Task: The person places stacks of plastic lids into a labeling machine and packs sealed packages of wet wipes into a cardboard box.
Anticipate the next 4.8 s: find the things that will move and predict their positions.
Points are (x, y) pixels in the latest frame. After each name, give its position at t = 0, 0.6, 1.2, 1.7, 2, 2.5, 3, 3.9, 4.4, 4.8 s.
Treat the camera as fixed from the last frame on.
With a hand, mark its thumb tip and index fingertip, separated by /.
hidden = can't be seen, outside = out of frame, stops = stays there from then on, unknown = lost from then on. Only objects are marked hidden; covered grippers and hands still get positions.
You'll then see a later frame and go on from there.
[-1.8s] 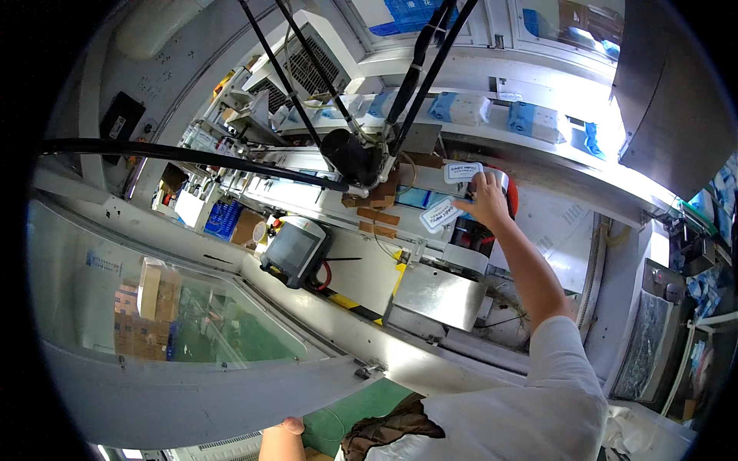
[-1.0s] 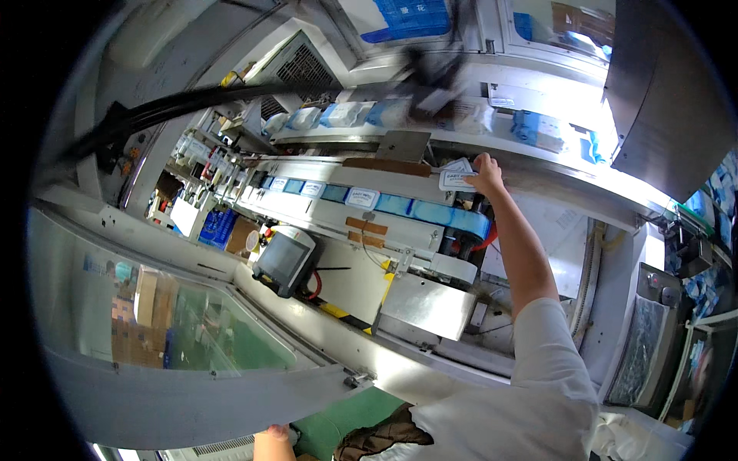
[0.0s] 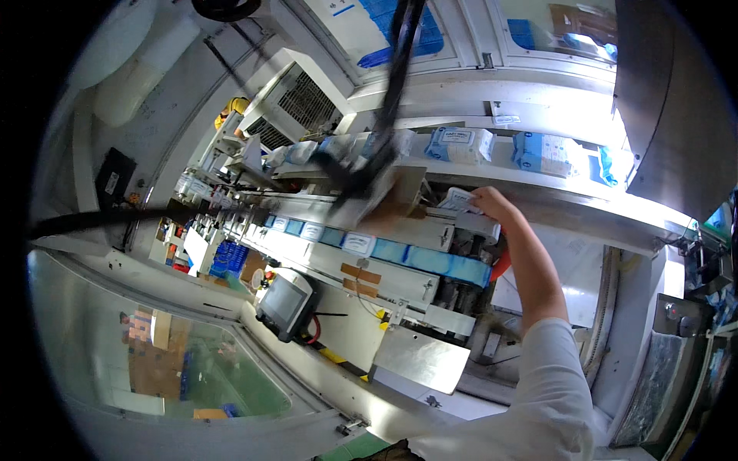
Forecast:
machine door with window: (179, 369) (146, 339) (216, 292) stops
few labeled white plastic lids: (460, 202) (544, 293) (243, 450) (237, 396) (230, 328) hidden hidden hidden hidden hidden
stack of white plastic lids: hidden hidden hidden hidden hidden hidden hidden (160, 317) (155, 299) (173, 263)
stack of white plastic lids: hidden hidden hidden hidden hidden hidden hidden (157, 336) (166, 329) (167, 309)
left hand: (283, 457)/(236, 404) (274, 460)/(190, 404) outside/(216, 438) (215, 403)/(220, 388) (251, 409)/(251, 410) (241, 391)/(243, 395) (179, 313)/(180, 314) (155, 319)/(161, 317) (161, 328)/(165, 326) (161, 294)/(168, 292)
right hand: (466, 202)/(469, 199) (553, 307)/(560, 264) (257, 451)/(255, 438) (238, 398)/(240, 394) (227, 328)/(234, 324) (278, 323)/(284, 319) (254, 284)/(256, 285) (161, 296)/(159, 293) (153, 298)/(158, 293) (172, 262)/(180, 256)

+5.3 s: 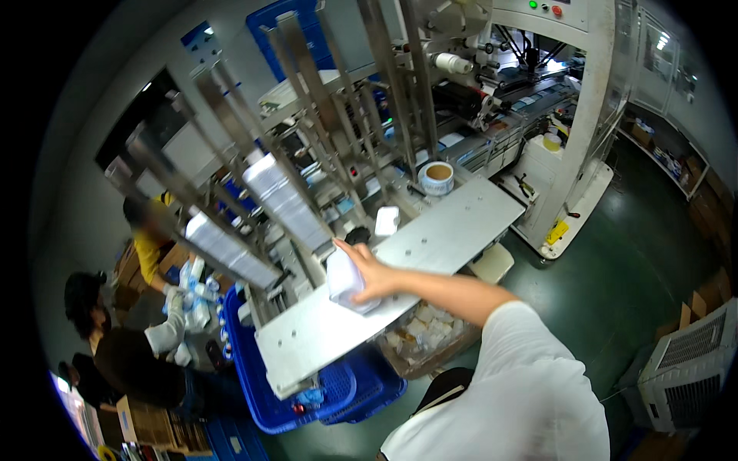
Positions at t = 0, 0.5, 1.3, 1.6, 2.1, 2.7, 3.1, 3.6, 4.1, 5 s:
stack of white plastic lids: (349, 280) (361, 286) (177, 117) (202, 135) (237, 159) (245, 161) stops
stack of white plastic lids: outside (297, 377) (321, 357) (298, 392) (286, 393) (311, 350) (331, 302) (349, 290) (290, 313) (189, 208)
left hand: (282, 428)/(277, 412) (312, 390)/(296, 350) (321, 362)/(321, 342) (288, 404)/(298, 384) (276, 407)/(285, 383) (274, 327)/(305, 316) (301, 347)/(309, 354) (330, 357)/(331, 355) (333, 357)/(331, 355) (321, 425)/(321, 425)
right hand: (355, 304)/(336, 246) (375, 304)/(329, 270) (191, 98)/(174, 43) (224, 87)/(163, 79) (268, 166)/(226, 138) (346, 350)/(283, 349) (355, 329)/(330, 271) (379, 312)/(338, 262) (305, 335)/(311, 266) (210, 195)/(161, 211)

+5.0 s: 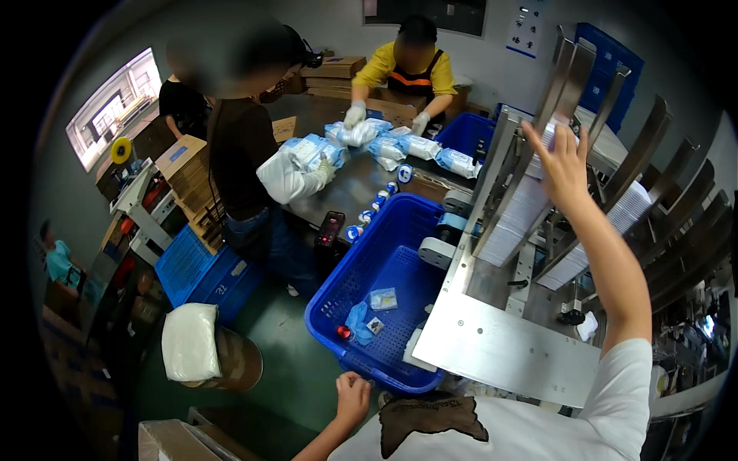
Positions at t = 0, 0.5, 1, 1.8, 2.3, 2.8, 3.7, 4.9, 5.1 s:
bunch of blue-white wet wipe packs: (309, 156) (309, 156) (309, 156) (455, 314) (456, 319) (547, 369) (583, 382) stops
wet wipe pack with lid: hidden hidden hidden hidden hidden hidden hidden (471, 327) (519, 347)
left hand: (368, 387)/(366, 386) (486, 408)/(484, 397) (445, 383)/(432, 364) (426, 281)/(406, 254) (418, 281)/(421, 293) (500, 363)/(494, 350) (558, 365)/(539, 341) (374, 382)/(378, 375) (399, 385)/(397, 370)
right hand: (559, 160)/(528, 111) (526, 207)/(524, 162) (506, 405)/(488, 358) (536, 345)/(538, 334) (529, 338)/(532, 323) (598, 366)/(586, 359) (588, 365)/(578, 337) (457, 338)/(480, 298) (496, 349)/(520, 316)

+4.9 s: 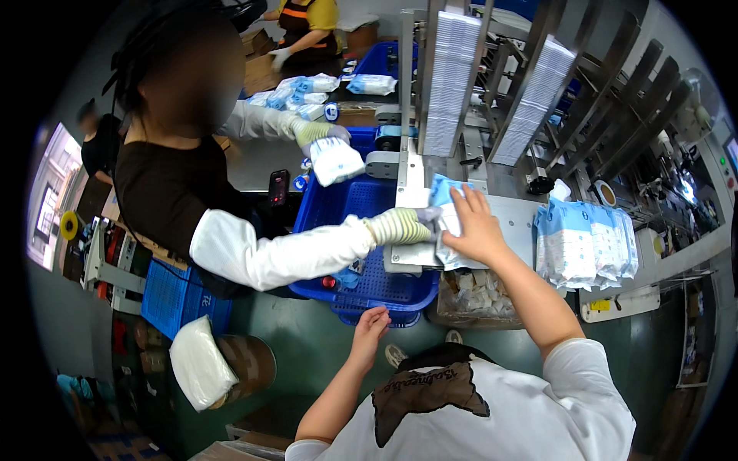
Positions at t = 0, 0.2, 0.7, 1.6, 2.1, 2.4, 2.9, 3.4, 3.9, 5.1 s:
wet wipe pack with lid: (457, 224) (512, 230) (521, 234) stops
wet wipe pack with lid: (336, 160) (336, 160) (421, 220) (478, 233) stops
stack of white plastic lids: hidden hidden hidden hidden outside outside outside outside (458, 381) (421, 209)
left hand: (384, 316)/(385, 309) (409, 308)/(401, 294) (450, 241)/(402, 206) outside outside outside outside outside (398, 364)/(433, 356) (398, 249)/(396, 235)
right hand: (447, 239)/(454, 193) (489, 240)/(500, 200) (491, 316)/(488, 298) outside outside outside outside outside (447, 385)/(473, 360) (401, 242)/(458, 187)

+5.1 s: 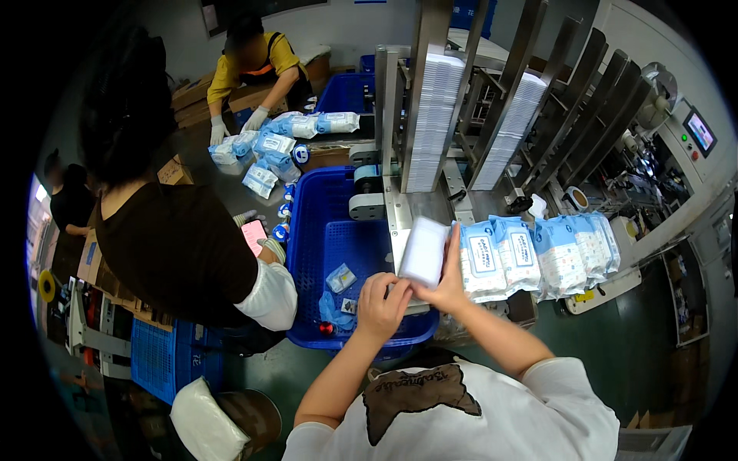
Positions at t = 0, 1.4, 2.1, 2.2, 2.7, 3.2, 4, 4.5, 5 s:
stack of white plastic lids: (423, 252) (442, 42) stops
left hand: (407, 293)/(405, 281) (437, 297)/(438, 289) (435, 336)/(431, 333) (444, 358)/(440, 358) (481, 367)/(474, 353) unknown
right hand: (409, 286)/(453, 225) (446, 65)/(431, 0) (480, 297)/(467, 279) (519, 366)/(502, 351) (530, 389)/(519, 386) outside outside outside outside

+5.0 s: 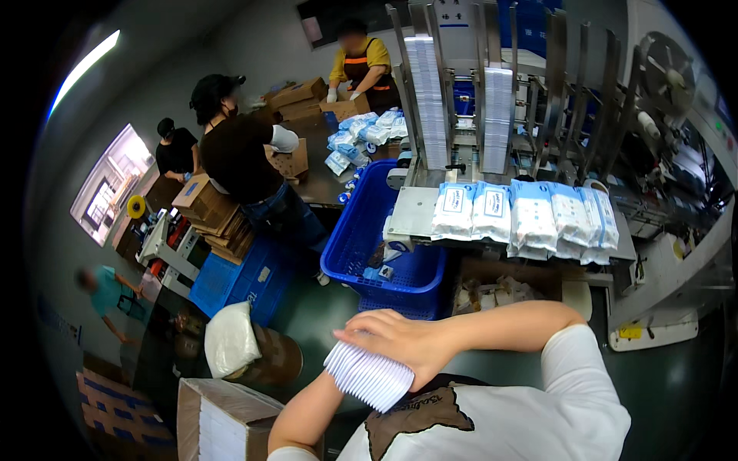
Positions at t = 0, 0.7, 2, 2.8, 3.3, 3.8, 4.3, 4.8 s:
stack of white plastic lids: (369, 375) (407, 210) (454, 147) outside (494, 60) (491, 60) hidden hidden
left hand: (340, 326)/(399, 336) (348, 264)/(365, 268) (441, 174)/(435, 163) (396, 234)/(394, 233) (406, 335)/(401, 333) (453, 310)/(447, 313) (215, 451)/(211, 452) (193, 458)/outside
right hand: (406, 383)/(337, 330) (412, 231)/(413, 184) (442, 164)/(478, 128) (480, 6)/outside (502, 80)/(468, 42) (489, 81)/(474, 42) (389, 162)/(386, 134) (275, 349)/(246, 339)

